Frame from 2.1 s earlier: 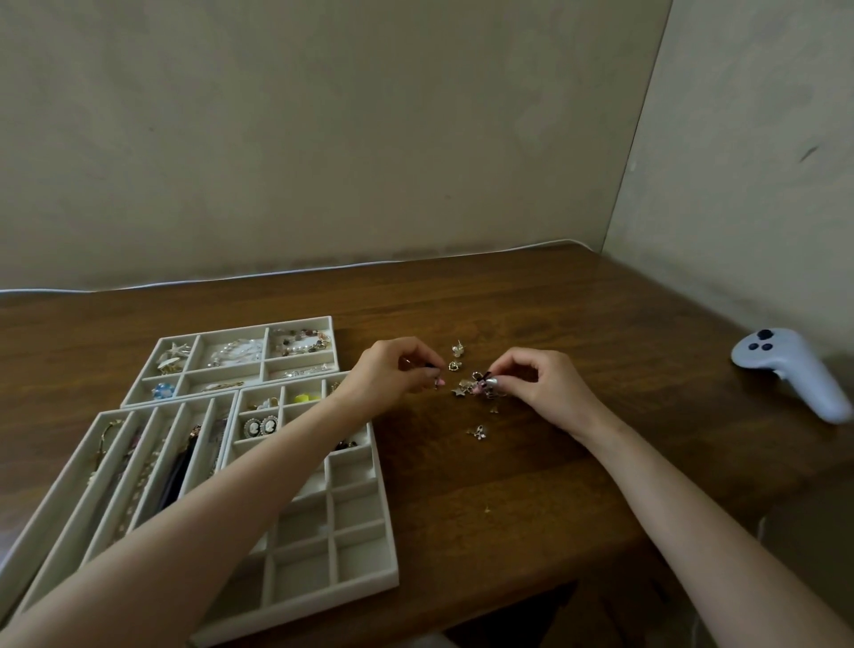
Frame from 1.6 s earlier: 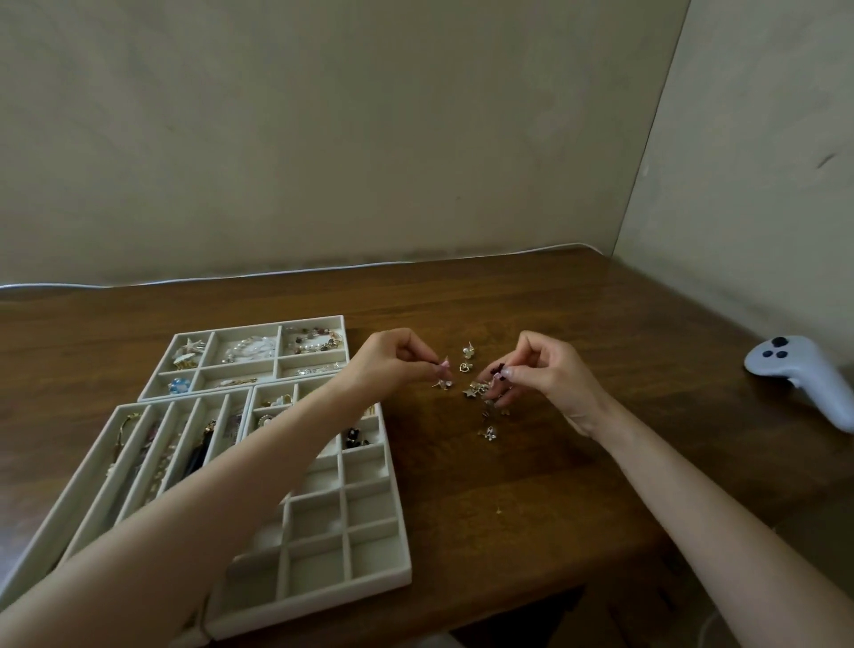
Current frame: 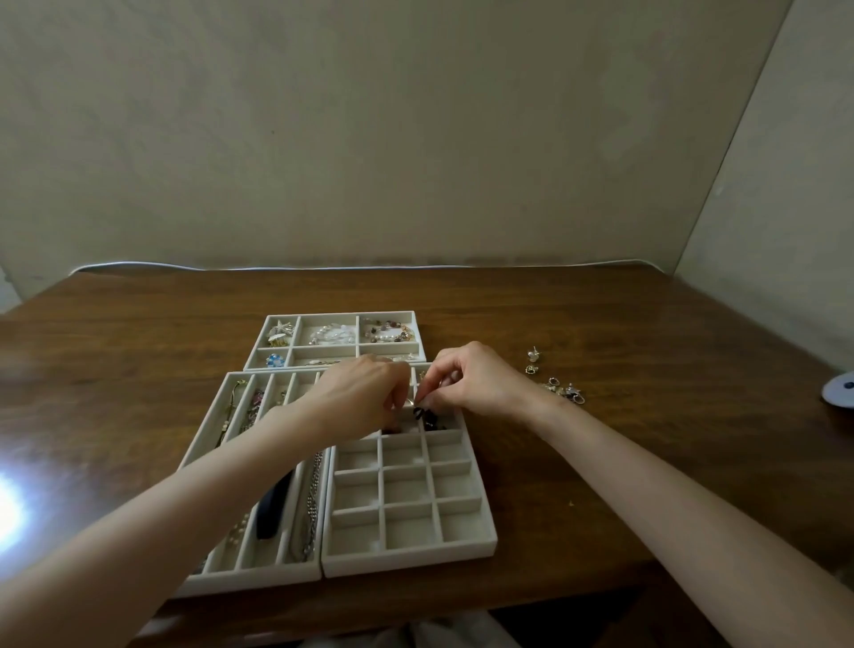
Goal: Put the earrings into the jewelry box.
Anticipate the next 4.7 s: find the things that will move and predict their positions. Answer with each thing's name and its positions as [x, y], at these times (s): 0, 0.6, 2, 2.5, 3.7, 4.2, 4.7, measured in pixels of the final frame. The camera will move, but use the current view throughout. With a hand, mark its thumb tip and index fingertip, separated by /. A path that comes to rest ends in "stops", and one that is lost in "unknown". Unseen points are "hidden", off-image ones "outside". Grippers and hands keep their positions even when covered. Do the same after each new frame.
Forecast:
pink and black earring: [419, 412] [396, 428] hidden hidden hidden hidden hidden
gold ring-shaped earring: [531, 369] [531, 369] [531, 369] [535, 372] [560, 359] hidden hidden
gold ring-shaped earring: hidden hidden [547, 392] [547, 392] [547, 392] [547, 392] [528, 381]
left hand: [408, 408]/[408, 397] [386, 352]/[383, 352] [481, 358]/[474, 344] [474, 367]/[477, 355] [528, 360]/[514, 347] [553, 377]/[551, 371] [549, 373]/[545, 365]
right hand: [423, 404]/[415, 401] [404, 416]/[395, 417] [548, 352]/[547, 353] [533, 374]/[529, 368] [561, 357]/[549, 353] stops

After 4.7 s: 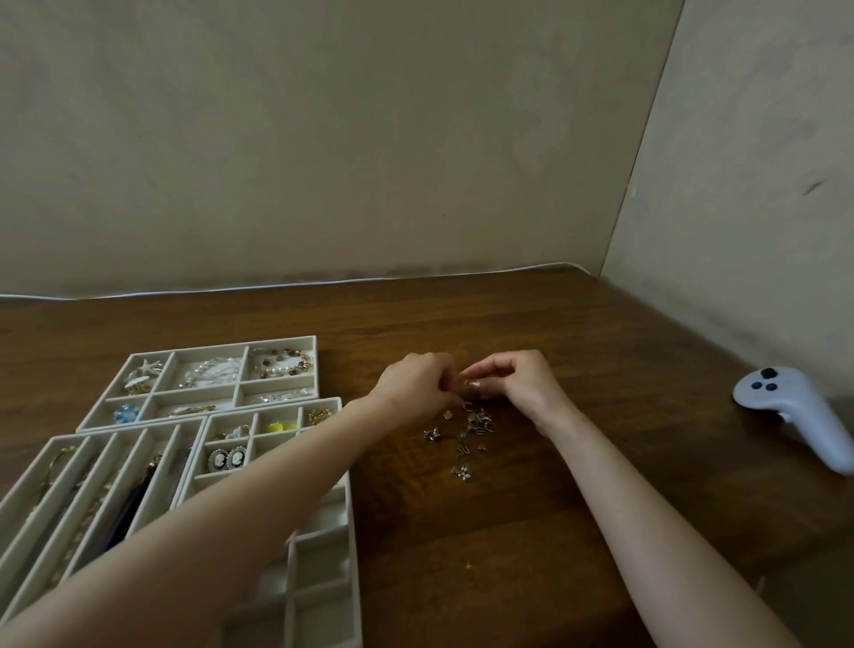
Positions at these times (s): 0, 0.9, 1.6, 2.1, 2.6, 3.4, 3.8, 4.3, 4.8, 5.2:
gold ring-shaped earring: hidden [439, 378] [333, 420] [276, 457] [262, 450] [227, 494] stops
gold ring-shaped earring: [434, 410] [387, 390] [298, 437] [219, 479] hidden hidden hidden [218, 500] stops
left hand: [461, 398]/[456, 389] [396, 371]/[397, 370] [327, 423]/[328, 418] [230, 468]/[231, 460] [231, 477]/[241, 469] [193, 420]/[180, 418] [193, 420]/[180, 422] [219, 443]/[219, 439] [237, 474]/[237, 468] [314, 400]/[308, 395]
right hand: [474, 385]/[461, 376] [439, 368]/[442, 371] [331, 409]/[333, 418] [269, 445]/[276, 450] [254, 439]/[261, 444] [216, 485]/[225, 477] [219, 480]/[232, 467] [251, 430]/[259, 431] [299, 408]/[302, 411] [386, 371]/[388, 374]

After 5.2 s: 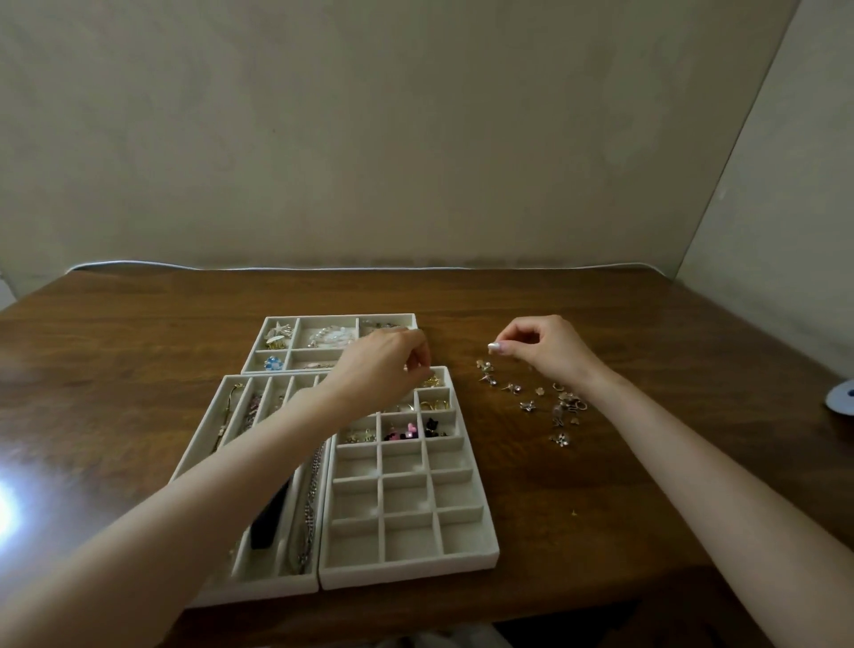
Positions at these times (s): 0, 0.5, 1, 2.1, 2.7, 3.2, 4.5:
small pearl earring: hidden hidden hidden [485, 369] hidden hidden [441, 459]
small pearl earring: hidden hidden hidden [537, 366] [501, 388] [456, 414] [458, 438]
left hand: [434, 364]/[427, 360] [494, 362]/[478, 355] [468, 357]/[492, 341] [488, 352]/[485, 344] [481, 344]/[485, 338] [452, 437]/[451, 429] [437, 391]/[434, 393]
right hand: [492, 346]/[492, 349] [550, 340]/[540, 334] [539, 360]/[531, 354] [538, 365]/[538, 359] [510, 352]/[509, 347] [456, 411]/[458, 404] [448, 434]/[449, 426]

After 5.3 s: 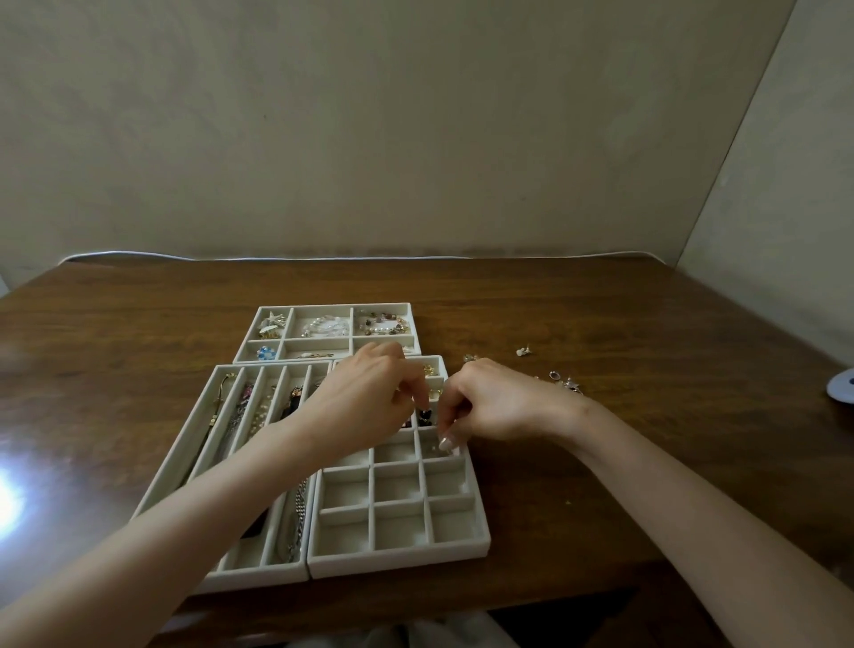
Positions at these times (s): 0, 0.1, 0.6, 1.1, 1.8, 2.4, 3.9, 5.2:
pink star earring: [523, 395] [523, 395] [523, 395] [523, 395] [526, 395] [529, 395] [587, 346] hidden
left hand: [407, 388]/[430, 396] [405, 385]/[429, 395] [414, 374]/[437, 389] [461, 362]/[470, 358] [464, 358]/[473, 346] [471, 346]/[475, 338] [573, 376]/[575, 352] [601, 384]/[589, 356]
right hand: [439, 441]/[434, 436] [437, 440]/[437, 433] [464, 404]/[471, 404] [538, 374]/[535, 370] [519, 391]/[513, 382] [524, 394]/[520, 386] [582, 348]/[581, 343] [599, 341]/[601, 337]

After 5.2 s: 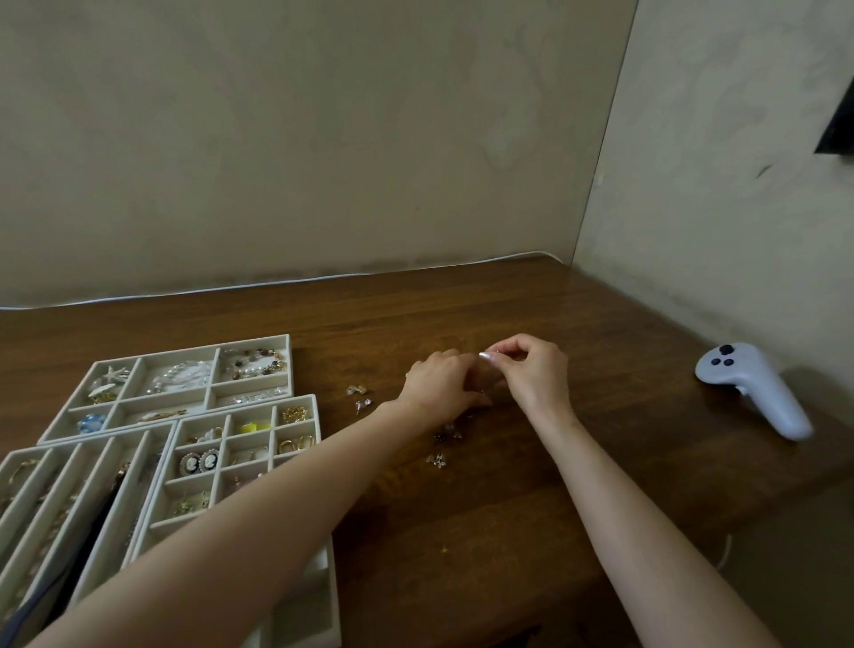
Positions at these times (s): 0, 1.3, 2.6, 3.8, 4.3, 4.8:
pink star earring: hidden [272, 481] [256, 526] stops
left hand: [492, 398]/[480, 369] [278, 426]/[250, 423] [282, 454]/[280, 448] [347, 378]/[350, 375] [447, 413]/[445, 388] [400, 401]/[425, 383]
right hand: [486, 354]/[488, 349] [280, 477]/[264, 469] [385, 384]/[385, 381] [464, 382]/[465, 376] stops

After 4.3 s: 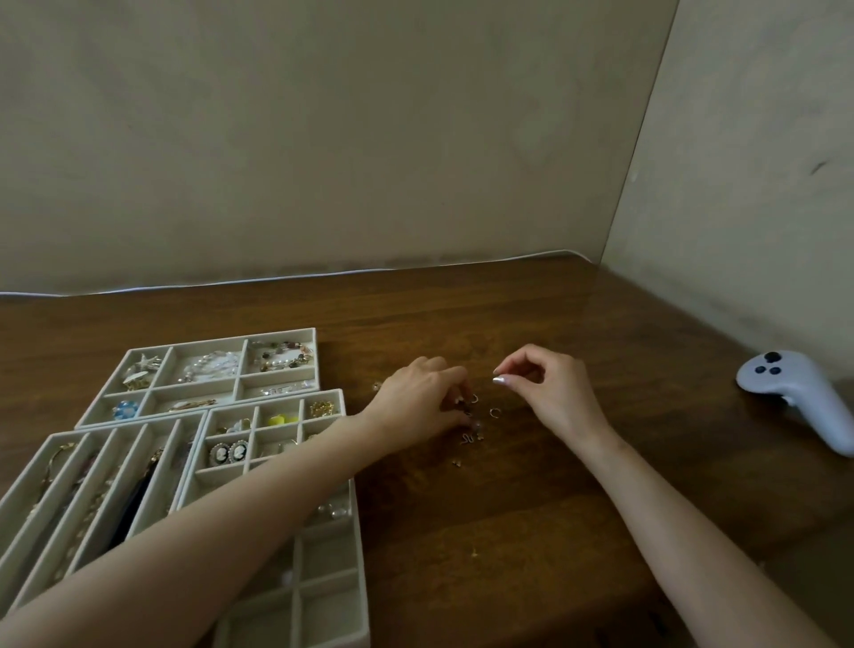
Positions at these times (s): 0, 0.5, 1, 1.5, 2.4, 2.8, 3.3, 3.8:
silver and black flower earring: hidden hidden hidden hidden hidden [251, 491] [227, 521] [224, 533]
silver and black flower earring: hidden hidden hidden hidden hidden [198, 514] [202, 528] [206, 540]
left hand: [475, 413]/[472, 388] [427, 399]/[452, 381] [452, 397]/[447, 388] [435, 405]/[431, 395] [364, 383]/[359, 384] [197, 503]/[186, 510] [207, 517]/[203, 512] [217, 432]/[192, 435]
right hand: [499, 377]/[496, 371] [497, 379]/[494, 373] [496, 381]/[492, 374] [497, 383]/[486, 378] [447, 391]/[438, 380] [269, 477]/[255, 476] [229, 512]/[223, 498] [220, 488]/[220, 476]

